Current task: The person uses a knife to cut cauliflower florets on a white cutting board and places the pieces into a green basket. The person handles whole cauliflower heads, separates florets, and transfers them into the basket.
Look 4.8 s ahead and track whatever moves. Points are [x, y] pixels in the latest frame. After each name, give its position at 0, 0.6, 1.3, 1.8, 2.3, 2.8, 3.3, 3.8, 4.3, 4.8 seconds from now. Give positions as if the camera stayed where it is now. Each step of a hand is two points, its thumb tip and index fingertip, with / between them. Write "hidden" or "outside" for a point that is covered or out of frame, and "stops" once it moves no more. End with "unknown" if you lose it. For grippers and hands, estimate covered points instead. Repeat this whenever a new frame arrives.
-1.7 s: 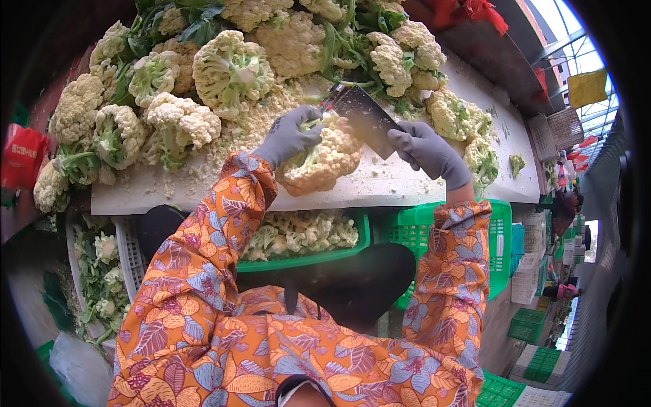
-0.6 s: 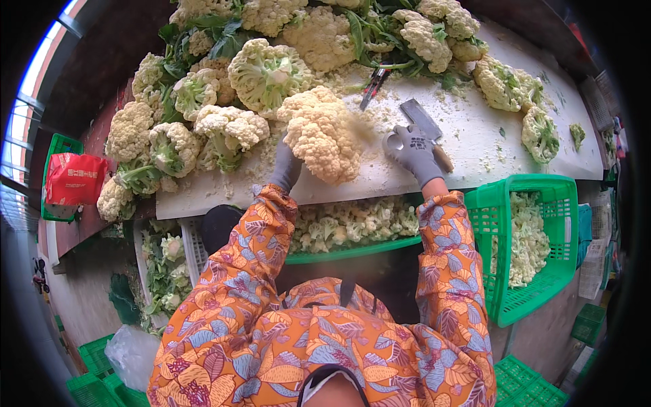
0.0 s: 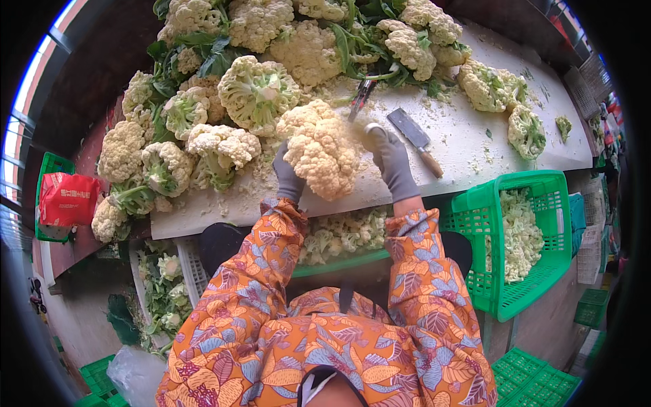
large cauliflower head: [319, 148] [328, 154] [334, 149] [337, 142] [330, 134] [352, 154] [362, 152] [346, 131] [355, 137] [348, 136]
round metal scraper ring: [375, 133] [367, 128] [356, 107] [386, 124] [358, 127] [396, 135] [401, 124] [386, 131] [396, 115] [390, 100]
left hand: [299, 146]/[302, 137] [307, 148]/[304, 140] [315, 150]/[310, 139] [306, 146]/[302, 135] [308, 151]/[311, 136] [353, 160]/[317, 126] [359, 164]/[321, 130] [351, 147]/[321, 102] [358, 157]/[326, 100] [356, 135]/[334, 98]
right hand: [372, 132]/[368, 132] [365, 123]/[360, 122] [360, 106]/[355, 100] [366, 110]/[368, 113] [347, 122]/[349, 117] [398, 128]/[396, 124] [396, 113]/[394, 115] [384, 125]/[383, 113] [394, 109]/[389, 108] [391, 94]/[387, 92]

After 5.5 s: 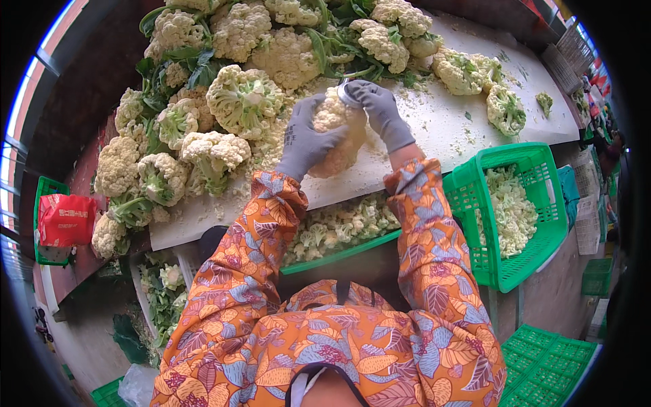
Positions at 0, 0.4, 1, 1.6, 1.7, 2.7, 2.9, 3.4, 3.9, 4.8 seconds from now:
large cauliflower head: [337, 132] [333, 133] [326, 141] [329, 133] [328, 132] [318, 134] [317, 139] [329, 127] [328, 133] [316, 136]
round metal scraper ring: [351, 94] [353, 92] [336, 106] [354, 95] [343, 95] [369, 105] [372, 123] [374, 115] [354, 109] [340, 110]
left hand: [346, 130]/[324, 99] [344, 128]/[322, 97] [329, 129]/[308, 100] [330, 137]/[307, 107] [332, 135]/[309, 105] [312, 134]/[283, 114] [308, 150]/[282, 127] [332, 144]/[296, 97] [333, 150]/[298, 106] [321, 142]/[299, 103]
right hand: [353, 86]/[348, 83] [367, 84]/[365, 81] [332, 98]/[332, 97] [352, 96]/[346, 94] [348, 96]/[340, 94] [359, 110]/[355, 107] [366, 121]/[362, 121] [367, 111]/[361, 111] [363, 107]/[361, 108] [347, 107]/[345, 100]

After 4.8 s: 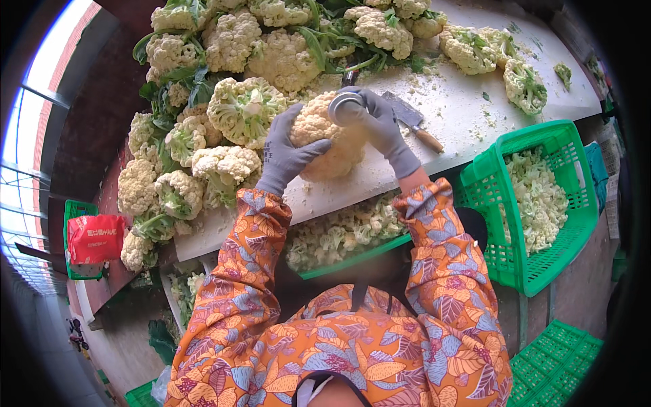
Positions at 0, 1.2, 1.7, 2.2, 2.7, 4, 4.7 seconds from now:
large cauliflower head: [328, 136] [330, 161] [334, 135] [357, 124] [373, 121] [370, 117] [340, 118]
wooden-handled cleaver: [410, 117] [369, 136] [368, 117] [397, 107] [416, 114] [414, 135] [439, 125]
round metal scraper ring: [347, 108] [461, 132] stops
left hand: [333, 143]/[307, 104] [303, 164]/[292, 145] [329, 136]/[298, 104] [347, 157]/[318, 148] [366, 115]/[365, 99] [364, 95]/[340, 87] [338, 112]/[322, 96]
right hand: [358, 102]/[357, 94] [375, 163]/[378, 156] [373, 152]/[379, 146] [400, 125]/[396, 133] [432, 128]/[415, 131] [403, 167]/[402, 169] [416, 150]/[420, 152]

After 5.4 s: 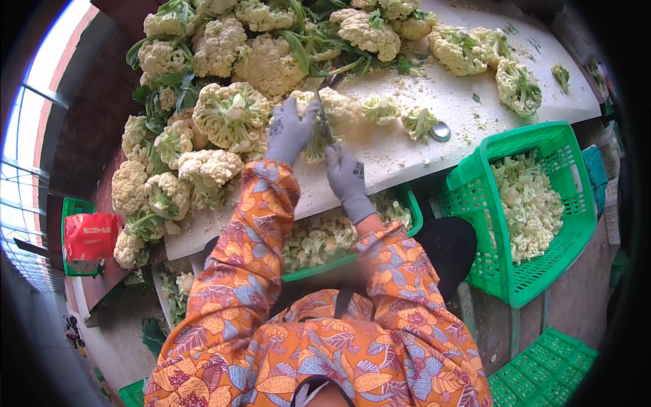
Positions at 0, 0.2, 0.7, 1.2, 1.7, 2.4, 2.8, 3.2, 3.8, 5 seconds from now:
large cauliflower head: [313, 124] [305, 127] [305, 126] [311, 127] [309, 128] [306, 131] [292, 147] [287, 154] [276, 157] [166, 290]
wooden-handled cleaver: [324, 122] [326, 117] [333, 113] [337, 115] [330, 123] [308, 126] [329, 116] [310, 155] [289, 143] [332, 120]
left hand: [318, 108]/[293, 102] [322, 106]/[298, 99] [308, 110]/[290, 99] [302, 114]/[290, 96] [301, 110]/[287, 104] [296, 142]/[297, 119] [277, 161]/[263, 147] [285, 178]/[271, 155] [280, 171]/[266, 152] [167, 294]/[154, 291]
right hand: [331, 147]/[336, 149] [333, 147]/[338, 150] [350, 143]/[351, 149] [339, 148]/[342, 153] [342, 145]/[340, 153] [318, 144]/[329, 143] [340, 149]/[340, 156] [330, 182]/[339, 189] [307, 159]/[323, 163] [352, 142]/[342, 154]

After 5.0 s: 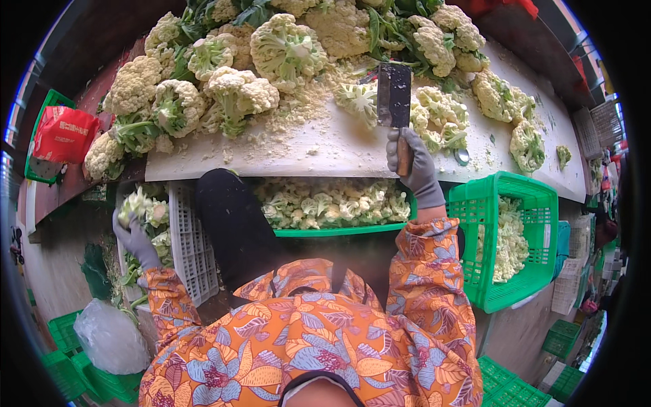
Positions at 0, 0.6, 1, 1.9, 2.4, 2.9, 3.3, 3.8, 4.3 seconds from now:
wooden-handled cleaver: [396, 104] [399, 118] [382, 117] [367, 144] [375, 146] [346, 142] [353, 132] [394, 118] [376, 109]
fan-shaped cauliflower cluster: [357, 100] [365, 94] [350, 116] [347, 128] [355, 119] [355, 119] [355, 119] [363, 111] [356, 115]
small cauliflower floret: hidden hidden hidden [335, 150] [346, 150] [352, 148] [347, 143] hidden hidden
left hand: [134, 213]/[121, 206] [343, 102]/[348, 80] [330, 123]/[321, 123] [326, 138]/[317, 134] [332, 139]/[327, 133] [333, 138]/[330, 139] [353, 142]/[343, 139] [364, 126]/[350, 104] [363, 129]/[345, 115]
right hand: [404, 129]/[388, 135] [398, 139]/[396, 148] [381, 137]/[382, 146] [375, 171]/[377, 158] [383, 178]/[383, 163] [355, 167]/[356, 154] [363, 160]/[365, 145] [396, 146]/[400, 132] [377, 133]/[375, 123]

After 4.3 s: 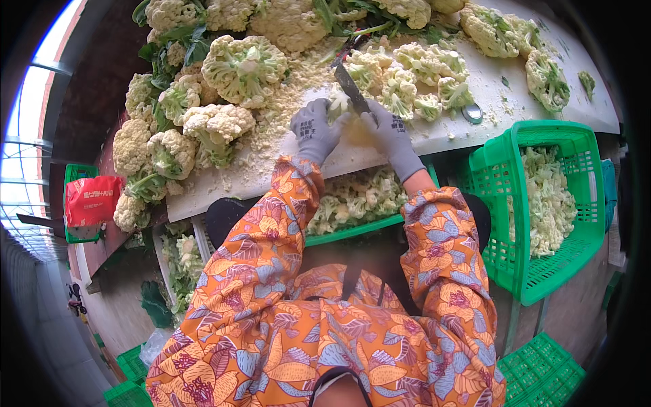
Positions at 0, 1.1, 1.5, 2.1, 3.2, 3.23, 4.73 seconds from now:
wooden-handled cleaver: [352, 91] [353, 103] [354, 94] [335, 100] [344, 102] [349, 100] [328, 112]
left hand: [348, 115]/[326, 107] [339, 120]/[329, 110] [325, 114]/[326, 102] [318, 107]/[312, 101] [322, 115]/[324, 105] [323, 114]/[324, 105] [321, 115]/[310, 110]
right hand: [361, 116]/[358, 105] [359, 125]/[358, 122] [364, 119]/[365, 110] [344, 122]/[345, 112] [355, 128]/[358, 121] [355, 126]/[359, 119] [348, 137]/[346, 123]

